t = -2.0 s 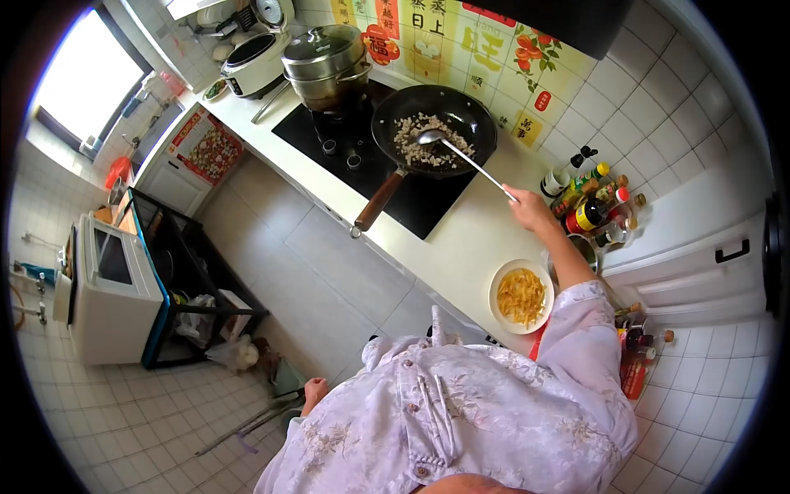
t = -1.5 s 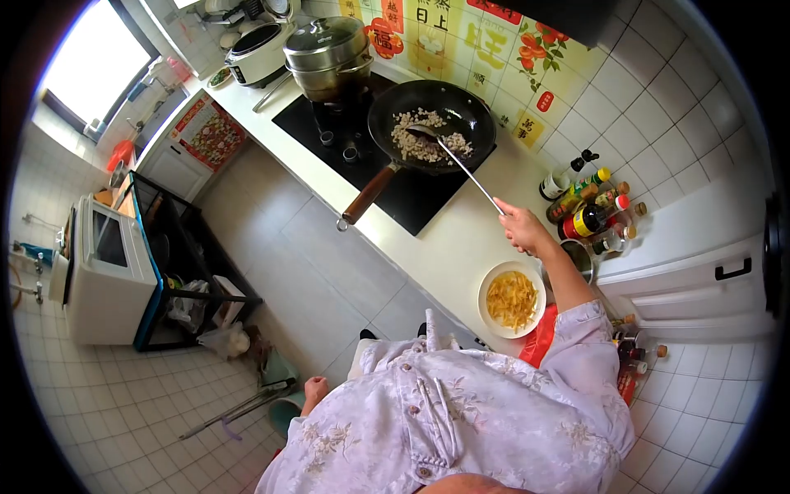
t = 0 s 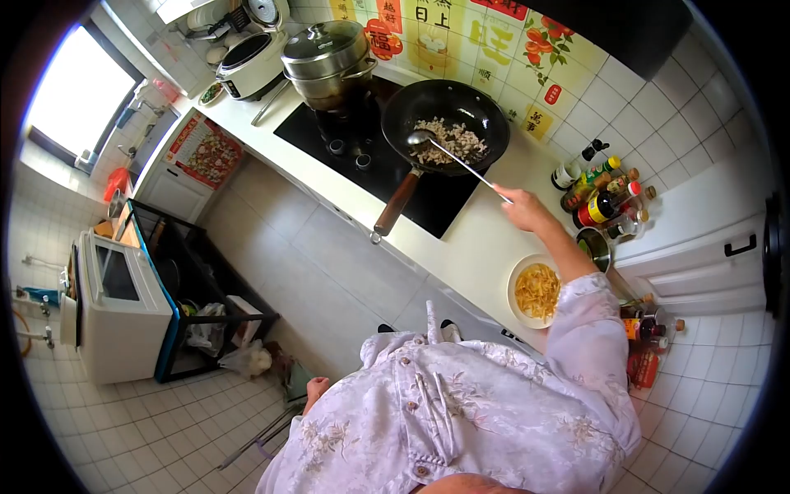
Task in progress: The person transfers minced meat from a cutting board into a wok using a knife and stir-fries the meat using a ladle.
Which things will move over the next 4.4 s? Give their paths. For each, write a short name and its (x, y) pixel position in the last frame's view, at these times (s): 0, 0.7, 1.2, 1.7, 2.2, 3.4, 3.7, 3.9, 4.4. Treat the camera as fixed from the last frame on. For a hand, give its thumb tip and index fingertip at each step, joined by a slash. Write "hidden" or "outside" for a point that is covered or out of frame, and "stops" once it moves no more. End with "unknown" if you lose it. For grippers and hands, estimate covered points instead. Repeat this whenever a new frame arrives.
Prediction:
long metal ladle: (462, 163) (498, 166) (513, 150) (497, 160) (508, 157) (511, 166) (489, 173) (488, 170) (489, 138)
left hand: (325, 377)/(325, 379) (333, 377)/(332, 378) (338, 375)/(338, 376) (337, 374)/(336, 375) (327, 368)/(326, 370) (317, 351)/(317, 353) (331, 357)/(329, 358) (330, 354)/(330, 355) (331, 367)/(329, 367)
right hand: (507, 200)/(495, 181) (566, 194)/(553, 178) (568, 181)/(556, 165) (553, 193)/(540, 176) (552, 202)/(544, 183) (536, 213)/(533, 195) (530, 223)/(521, 205) (526, 214)/(519, 196) (515, 179)/(511, 166)

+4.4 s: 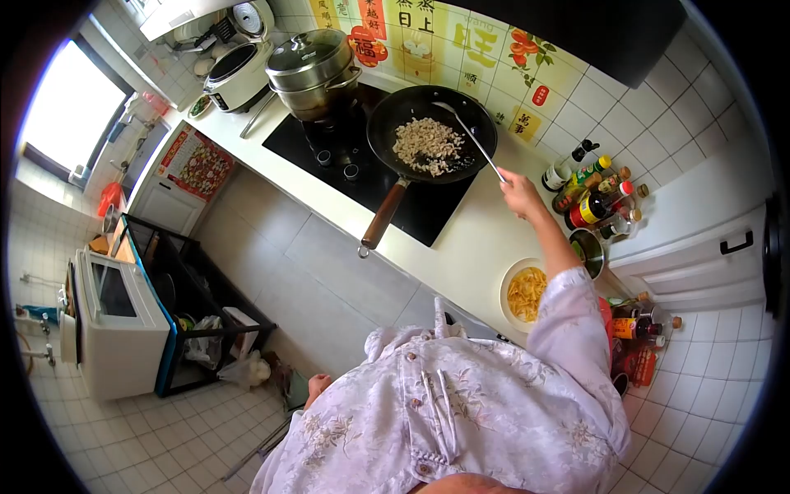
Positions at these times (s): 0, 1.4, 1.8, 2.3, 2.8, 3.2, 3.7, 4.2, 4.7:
long metal ladle: (476, 143) (473, 172) (490, 166) (479, 154) stops
glass oil bottle with black spout: (563, 170) (563, 170) (563, 170) (563, 170) (563, 170) (559, 170) (548, 154) (524, 128) (511, 125)
left hand: (328, 376)/(326, 377) (331, 368)/(331, 370) (333, 375)/(332, 377) (334, 372)/(333, 374) (335, 372)/(333, 373) (337, 383)/(335, 385) (346, 390)/(345, 391) (350, 389)/(350, 391) (352, 398)/(352, 399)
right hand: (503, 186)/(499, 171) (526, 208)/(517, 192) (534, 209)/(526, 192) (515, 197)/(511, 181) (561, 165)/(575, 165) (565, 147)/(583, 155) (542, 137)/(550, 130) (495, 130)/(498, 116) (478, 124)/(475, 117)

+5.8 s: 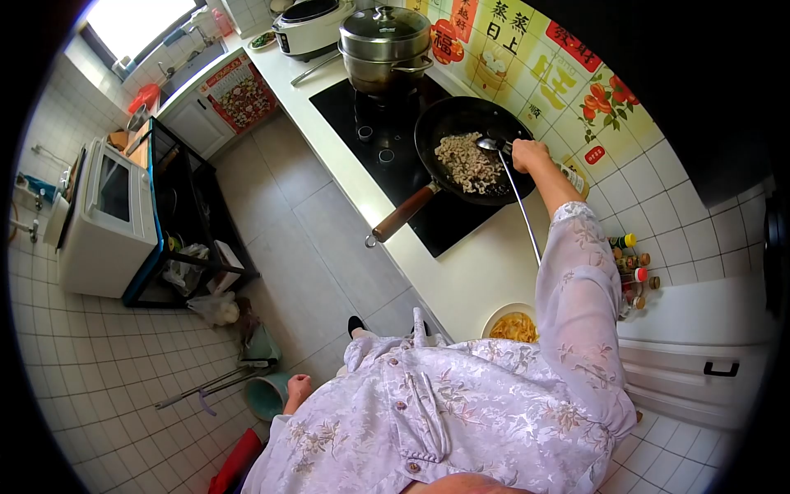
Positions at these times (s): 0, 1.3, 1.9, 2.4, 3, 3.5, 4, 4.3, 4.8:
glass oil bottle with black spout: (557, 170) (560, 172) (560, 172) (559, 172) (557, 178) (585, 212) (584, 228) stops
left hand: (308, 377)/(308, 378) (311, 382)/(310, 383) (310, 384)/(309, 386) (309, 385)/(308, 386) (305, 376)/(304, 377) (302, 366)/(299, 366) (303, 370)/(300, 370) (307, 373)/(304, 373) (297, 348)/(296, 348)
right hand: (525, 161)/(522, 155) (525, 163)/(524, 156) (526, 165)/(524, 157) (526, 163)/(524, 156) (544, 149)/(553, 135) (592, 193)/(605, 185) (597, 211)/(606, 212) (595, 210)/(610, 221) (527, 247)/(538, 230)

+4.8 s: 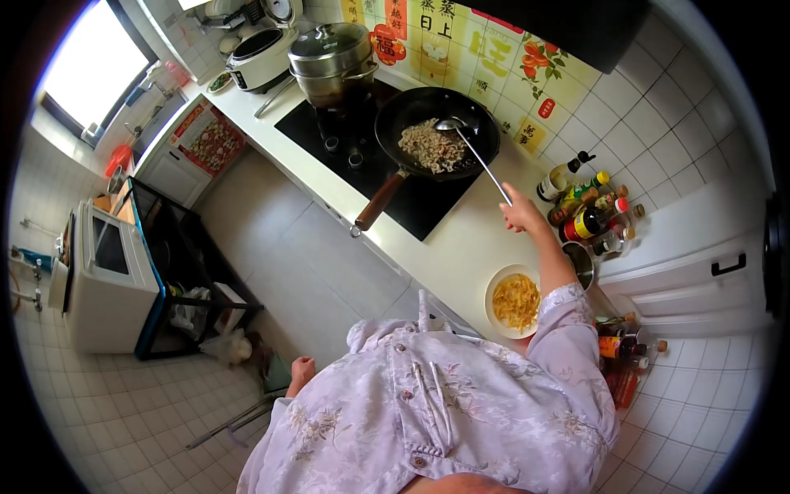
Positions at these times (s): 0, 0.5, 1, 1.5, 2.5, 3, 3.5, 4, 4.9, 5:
long metal ladle: (479, 159) (495, 178) (479, 166) (488, 161) (479, 154) (449, 184) (467, 164) (465, 158) (499, 166) (510, 169)
left hand: (312, 361)/(311, 361) (309, 361)/(309, 361) (312, 353)/(313, 354) (316, 344)/(316, 345) (307, 352)/(308, 353) (310, 362)/(310, 363) (313, 359)/(313, 361) (313, 358)/(314, 360) (314, 352)/(314, 352) (313, 353)/(313, 353)
right hand: (502, 205)/(509, 188) (537, 217)/(528, 198) (515, 207)/(507, 188) (518, 200)/(511, 181) (508, 197)/(502, 182) (484, 225)/(477, 210) (482, 195)/(478, 182) (488, 198)/(483, 184) (555, 210)/(544, 191) (567, 207)/(556, 188)

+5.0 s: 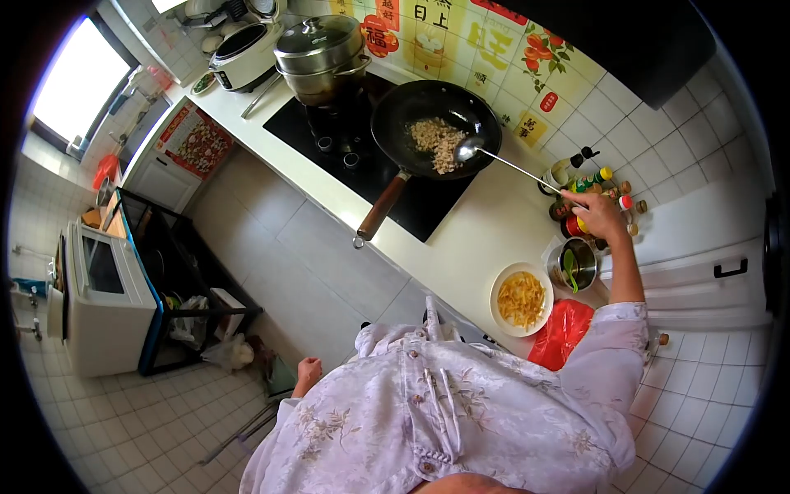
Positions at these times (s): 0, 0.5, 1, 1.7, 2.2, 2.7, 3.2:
long metal ladle: (515, 168) (467, 148) (516, 153) (468, 145) (522, 160) (487, 166) (472, 164)
right hand: (575, 211)/(564, 191) (531, 186)/(522, 173) (574, 182)/(568, 170) (519, 178)/(515, 167) (575, 190)/(570, 179) (513, 204)/(509, 189) (506, 210)/(500, 192)

